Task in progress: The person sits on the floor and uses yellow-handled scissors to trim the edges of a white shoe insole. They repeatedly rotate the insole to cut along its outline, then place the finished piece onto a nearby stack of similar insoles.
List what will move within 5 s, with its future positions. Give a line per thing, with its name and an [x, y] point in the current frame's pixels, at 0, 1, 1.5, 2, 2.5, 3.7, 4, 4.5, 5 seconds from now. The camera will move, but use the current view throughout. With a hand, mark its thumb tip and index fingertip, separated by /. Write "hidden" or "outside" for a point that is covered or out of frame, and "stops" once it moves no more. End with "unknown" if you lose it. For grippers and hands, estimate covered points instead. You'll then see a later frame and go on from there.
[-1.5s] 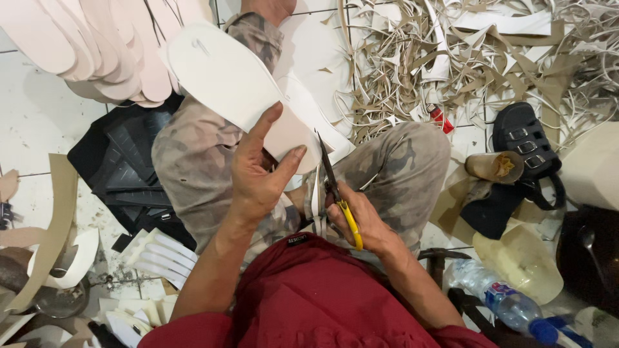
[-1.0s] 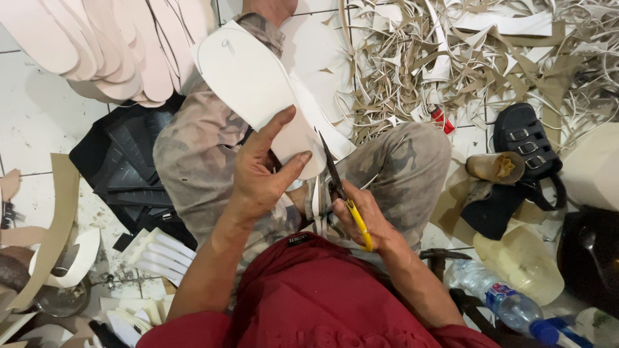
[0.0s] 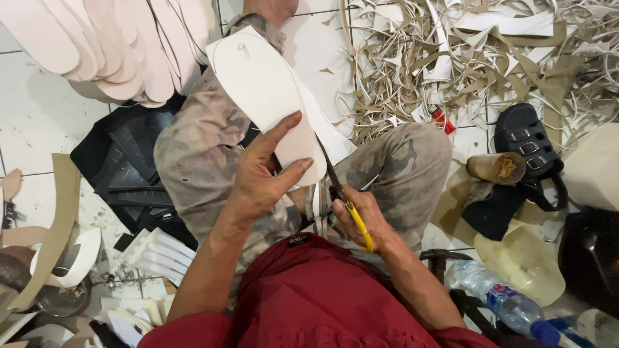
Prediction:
yellow-handled scissors: [341, 196] [343, 193] [345, 191] [348, 179] [352, 176] [348, 187] stops
white shoe insole: [271, 102] [290, 124] [291, 126] [308, 140] [291, 154] [307, 172] [298, 163] [309, 179] [304, 184]
left hand: [310, 160]/[295, 112] [307, 157]/[294, 117] [311, 159]/[296, 118] [322, 170]/[311, 127] [295, 158]/[284, 122] [308, 171]/[305, 131] [303, 161]/[295, 125] [314, 171]/[311, 137] [309, 176]/[315, 144]
right hand: [340, 203]/[338, 210] [331, 206]/[325, 189] [334, 201]/[328, 194] [332, 201]/[324, 170] [344, 182]/[340, 202] [347, 186]/[339, 199] [338, 195]/[336, 202] [344, 186]/[337, 196] [342, 195]/[334, 191]

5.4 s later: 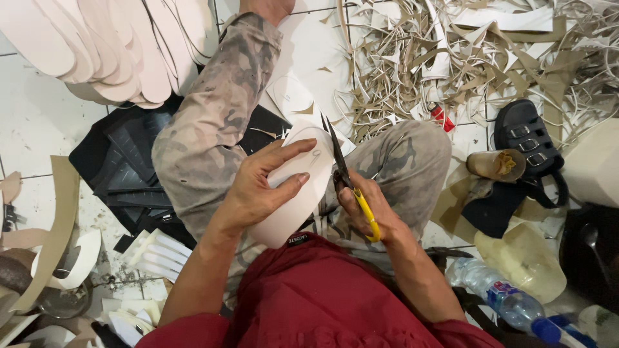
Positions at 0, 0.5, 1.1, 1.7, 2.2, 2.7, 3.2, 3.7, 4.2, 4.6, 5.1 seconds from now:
yellow-handled scissors: [348, 182] [347, 183] [349, 182] [401, 146] [343, 182] [332, 189] [358, 172] [372, 171] [343, 200] stops
white shoe insole: [298, 186] [293, 183] [293, 186] [294, 169] [204, 155] [247, 157] [260, 166] [332, 179] [306, 190] stops
left hand: [306, 177]/[314, 145] [301, 176]/[313, 143] [302, 180]/[316, 148] [274, 173]/[290, 154] [301, 149]/[288, 119] [316, 161]/[310, 148] [345, 177]/[334, 164] [338, 190]/[323, 142] [314, 159]/[313, 162] [318, 162]/[319, 154] [313, 164]/[314, 160]
right hand: [345, 186]/[341, 197] [342, 198]/[339, 200] [348, 189]/[345, 203] [375, 149]/[371, 160] [349, 199]/[333, 201] [332, 203]/[314, 198] [340, 175]/[333, 182] [346, 184]/[346, 199] [343, 216]/[328, 207] [345, 212]/[335, 213] [343, 209]/[339, 215]

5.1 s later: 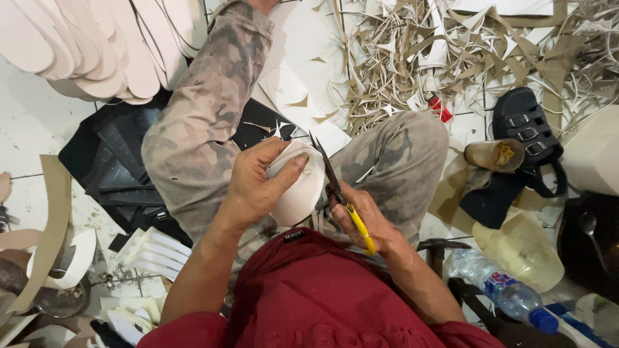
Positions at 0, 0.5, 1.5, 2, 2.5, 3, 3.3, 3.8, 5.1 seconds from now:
yellow-handled scissors: [341, 197] [341, 199] [337, 199] [338, 199] [340, 200] [342, 203] [340, 202] [356, 181] [340, 185]
white shoe insole: [298, 186] [291, 186] [287, 190] [290, 191] [286, 193] [281, 196] [281, 199] [267, 166] [261, 132]
left hand: [304, 160]/[305, 156] [297, 162]/[298, 161] [300, 165]/[300, 162] [304, 165]/[303, 163] [301, 170]/[300, 169] [297, 172]/[298, 169] [299, 181]/[302, 179] [271, 144]/[266, 132] [304, 177]/[300, 146]
right hand: [337, 205]/[333, 211] [333, 211]/[337, 211] [329, 218]/[332, 210] [331, 206]/[333, 210] [337, 206]/[341, 212] [337, 210]/[348, 215] [333, 219]/[346, 213] [348, 189]/[348, 198] [332, 196]/[322, 210]

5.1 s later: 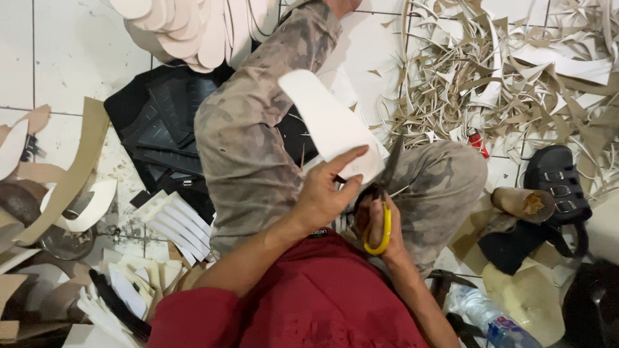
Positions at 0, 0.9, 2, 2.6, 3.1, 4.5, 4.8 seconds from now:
yellow-handled scissors: [381, 194] [390, 186] [365, 205] [370, 190] [375, 194] [380, 195] [375, 187]
white shoe insole: [331, 126] [345, 147] [319, 106] [333, 113] [336, 107] [345, 98] [332, 102]
left hand: [359, 178]/[365, 148] [357, 192]/[370, 171] [351, 153]/[342, 119] [371, 155]/[351, 123] [372, 159]/[353, 126] [365, 167]/[361, 132] [344, 155]/[346, 131]
right hand: [372, 203]/[356, 214] [386, 189]/[381, 198] [360, 223]/[339, 208] [372, 197]/[351, 198] [371, 200]/[354, 208] [377, 196]/[368, 206] [373, 191]/[368, 204]

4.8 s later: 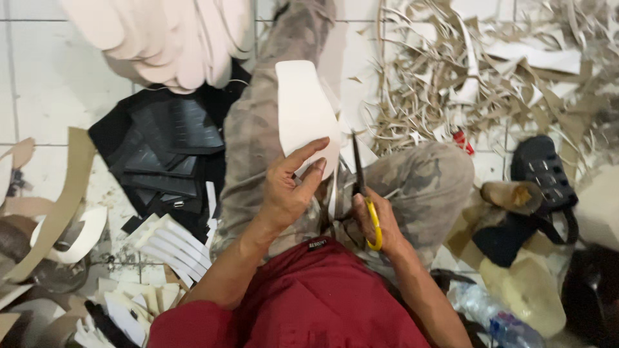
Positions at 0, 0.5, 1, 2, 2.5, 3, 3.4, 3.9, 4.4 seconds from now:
yellow-handled scissors: [363, 192] [366, 173] [365, 171] [368, 168] [370, 165] [372, 165] [375, 165] [376, 166] [374, 172]
white shoe insole: [308, 116] [185, 43] outside stops
white insole blank with traced outline: [332, 114] [332, 114] [332, 114] [332, 114] [332, 114] [332, 114] [332, 114] [358, 100] [345, 108]
left hand: [326, 166]/[325, 142] [215, 113]/[182, 64] [210, 113]/[186, 92] [170, 7]/outside unknown
right hand: [362, 197]/[358, 210] [367, 176]/[355, 193] [366, 173]/[353, 191] [364, 170]/[359, 187] [366, 167]/[360, 186] [368, 167]/[361, 185] [368, 169]/[359, 183] [367, 168]/[361, 183] [364, 175]/[360, 199]

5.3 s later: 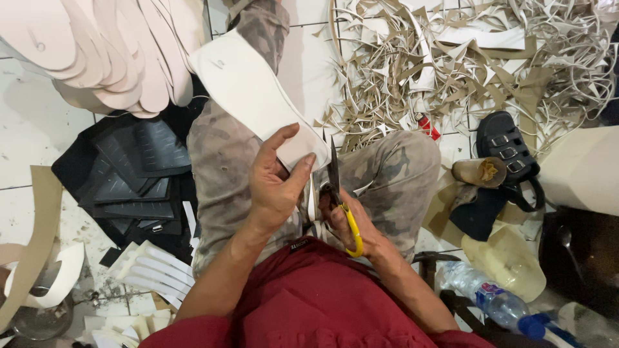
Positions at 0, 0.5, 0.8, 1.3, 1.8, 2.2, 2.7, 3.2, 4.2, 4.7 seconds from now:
yellow-handled scissors: [338, 198] [342, 201] [342, 204] [338, 203] [340, 205] [337, 204] [344, 209] [352, 230] [353, 244] [343, 192]
white insole blank with traced outline: [257, 99] [269, 104] [269, 109] [273, 108] [274, 114] [282, 127] [285, 132] [287, 142] [299, 159] [301, 161]
left hand: [311, 160]/[292, 125] [308, 162]/[293, 125] [305, 161]/[294, 128] [307, 165]/[296, 125] [301, 164]/[295, 130] [299, 164]/[290, 121] [304, 166]/[290, 122] [295, 156]/[282, 115] [307, 168]/[296, 127] [302, 162]/[300, 133]
right hand: [337, 205]/[323, 208] [338, 208]/[336, 219] [339, 210]/[340, 219] [333, 215]/[331, 214] [334, 212]/[336, 222] [332, 219]/[332, 217] [329, 214]/[334, 225] [331, 228]/[334, 225] [334, 214]/[328, 207] [335, 195]/[328, 198]

